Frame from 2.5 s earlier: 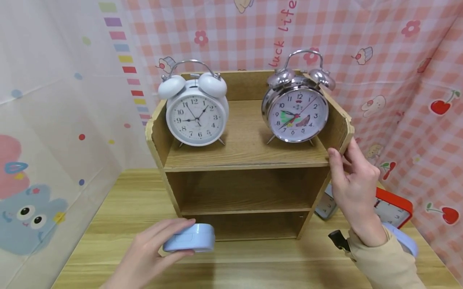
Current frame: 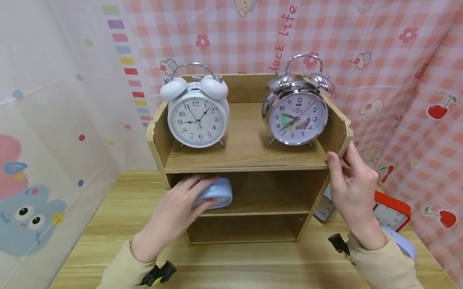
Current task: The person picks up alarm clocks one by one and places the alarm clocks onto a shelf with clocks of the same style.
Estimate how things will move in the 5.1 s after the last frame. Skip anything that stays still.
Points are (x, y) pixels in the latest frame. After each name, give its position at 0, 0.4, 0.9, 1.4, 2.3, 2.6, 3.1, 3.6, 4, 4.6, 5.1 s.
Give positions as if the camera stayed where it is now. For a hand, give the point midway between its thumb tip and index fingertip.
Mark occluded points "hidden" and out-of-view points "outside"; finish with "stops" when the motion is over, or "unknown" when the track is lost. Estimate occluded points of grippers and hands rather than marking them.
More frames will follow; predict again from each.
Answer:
left hand: (218, 189) (218, 186) (218, 184) (218, 185) (216, 182) (215, 181) (217, 182) (221, 189) (211, 198) (170, 190) (151, 159)
right hand: (325, 144) (324, 145) (324, 143) (325, 143) (325, 143) (325, 144) (325, 143) (325, 143) (325, 144) (333, 145) (349, 154)

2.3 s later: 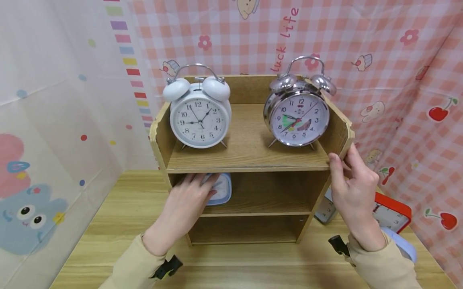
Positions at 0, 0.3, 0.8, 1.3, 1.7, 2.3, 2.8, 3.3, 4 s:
left hand: (218, 182) (216, 181) (218, 182) (223, 189) (213, 199) (172, 190) (153, 159) (154, 138) (159, 130)
right hand: (326, 144) (326, 145) (326, 145) (326, 144) (326, 145) (334, 147) (351, 155) (351, 182) (369, 211)

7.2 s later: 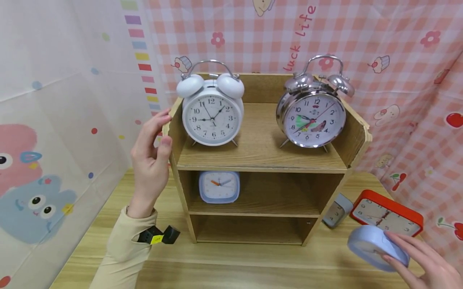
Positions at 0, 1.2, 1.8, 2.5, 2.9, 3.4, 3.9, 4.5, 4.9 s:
light blue square alarm clock: (378, 248) (329, 231) (309, 213) (294, 198) (291, 195) (290, 192) stops
right hand: (370, 240) (331, 232) (311, 214) (293, 196) (288, 192) (286, 189) (284, 187) (285, 183) (285, 181)

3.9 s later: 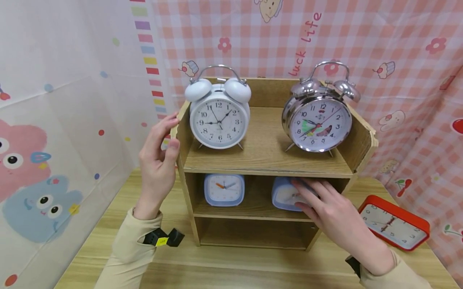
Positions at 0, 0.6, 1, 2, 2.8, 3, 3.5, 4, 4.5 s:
right hand: (289, 190) (290, 186) (290, 185) (289, 185) (307, 216) (318, 214) (360, 200) (361, 196) (342, 193)

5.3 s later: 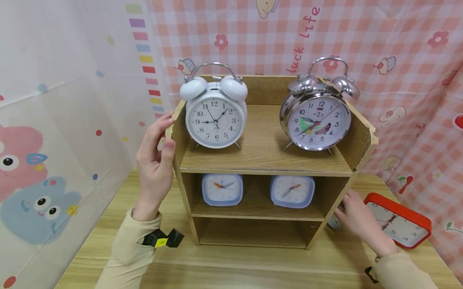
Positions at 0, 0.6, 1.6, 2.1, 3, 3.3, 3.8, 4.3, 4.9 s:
grey rectangular alarm clock: (336, 219) (336, 220) (342, 228) (349, 236) (366, 264) (361, 268) (347, 270) (323, 268) (292, 262)
right hand: (324, 196) (325, 200) (331, 206) (340, 219) (358, 252) (351, 255) (336, 258) (315, 258) (286, 252)

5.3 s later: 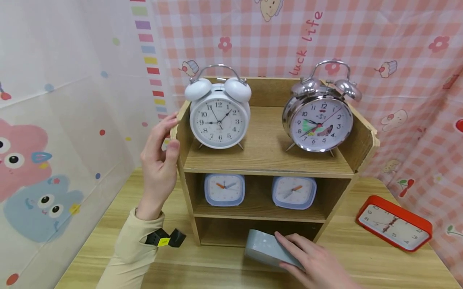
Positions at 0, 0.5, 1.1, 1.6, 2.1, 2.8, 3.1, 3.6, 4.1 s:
grey rectangular alarm clock: (276, 251) (256, 242) (247, 236) (246, 235) (241, 235) (241, 235) (241, 235) (236, 231) (231, 228)
right hand: (271, 243) (255, 236) (244, 231) (243, 227) (238, 223) (251, 233) (253, 233) (248, 226) (243, 220)

